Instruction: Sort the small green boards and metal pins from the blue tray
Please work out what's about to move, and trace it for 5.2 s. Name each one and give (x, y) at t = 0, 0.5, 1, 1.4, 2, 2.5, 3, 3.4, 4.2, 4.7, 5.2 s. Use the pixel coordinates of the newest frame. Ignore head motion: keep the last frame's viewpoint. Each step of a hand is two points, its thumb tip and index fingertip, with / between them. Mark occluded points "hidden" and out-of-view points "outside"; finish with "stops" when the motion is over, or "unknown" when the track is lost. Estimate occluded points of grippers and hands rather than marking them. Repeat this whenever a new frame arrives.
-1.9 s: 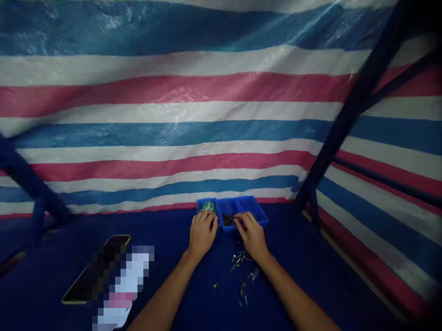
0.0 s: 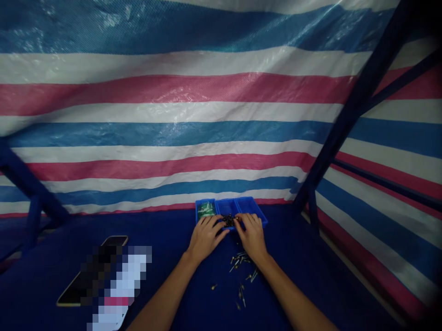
right hand: (237, 220)/(235, 218) (239, 219)/(236, 217) (234, 222)/(235, 222) (237, 221)/(233, 218) (235, 221)/(234, 222) (240, 219)/(232, 214) (237, 221)/(235, 220) (239, 221)/(234, 213) (235, 222)/(234, 219) (234, 221)/(232, 219) (226, 234)/(228, 240)

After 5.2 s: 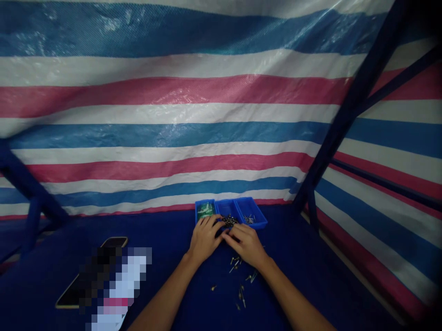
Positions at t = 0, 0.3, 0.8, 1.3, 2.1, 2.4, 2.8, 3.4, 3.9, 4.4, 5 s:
right hand: (225, 234)/(228, 240) (216, 263)/(222, 251) (223, 263)/(226, 249) (225, 264)/(228, 259) (231, 254)/(228, 252) (231, 247)/(229, 246) (232, 228)/(229, 227) (236, 222)/(231, 218) (238, 220)/(233, 216) (238, 221)/(232, 218) (235, 221)/(238, 225)

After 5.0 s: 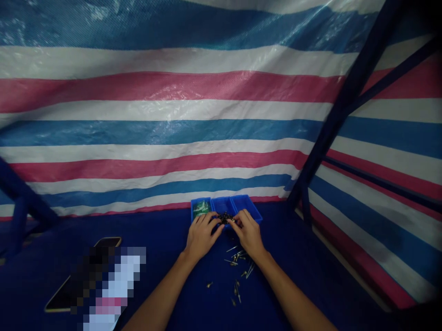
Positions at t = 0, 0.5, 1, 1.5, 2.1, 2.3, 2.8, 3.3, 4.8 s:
right hand: (231, 219)/(234, 223) (232, 219)/(232, 221) (233, 220)/(229, 219) (233, 219)/(228, 216) (231, 221)/(226, 217) (232, 220)/(227, 216) (230, 221)/(227, 218) (233, 220)/(229, 218) (229, 225)/(225, 224)

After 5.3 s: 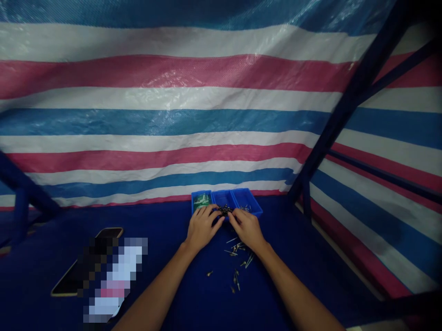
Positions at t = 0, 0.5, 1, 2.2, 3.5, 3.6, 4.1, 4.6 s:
right hand: (231, 214)/(232, 222) (227, 234)/(230, 227) (233, 234)/(233, 232) (231, 213)/(228, 211) stops

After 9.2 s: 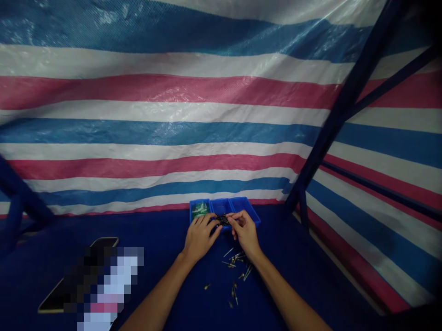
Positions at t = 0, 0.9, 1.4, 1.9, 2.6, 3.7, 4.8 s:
right hand: (229, 217)/(234, 220) (230, 220)/(231, 220) (231, 220)/(227, 216) (232, 220)/(228, 215) (229, 223)/(227, 223) (217, 256)/(223, 250) (216, 247)/(220, 249)

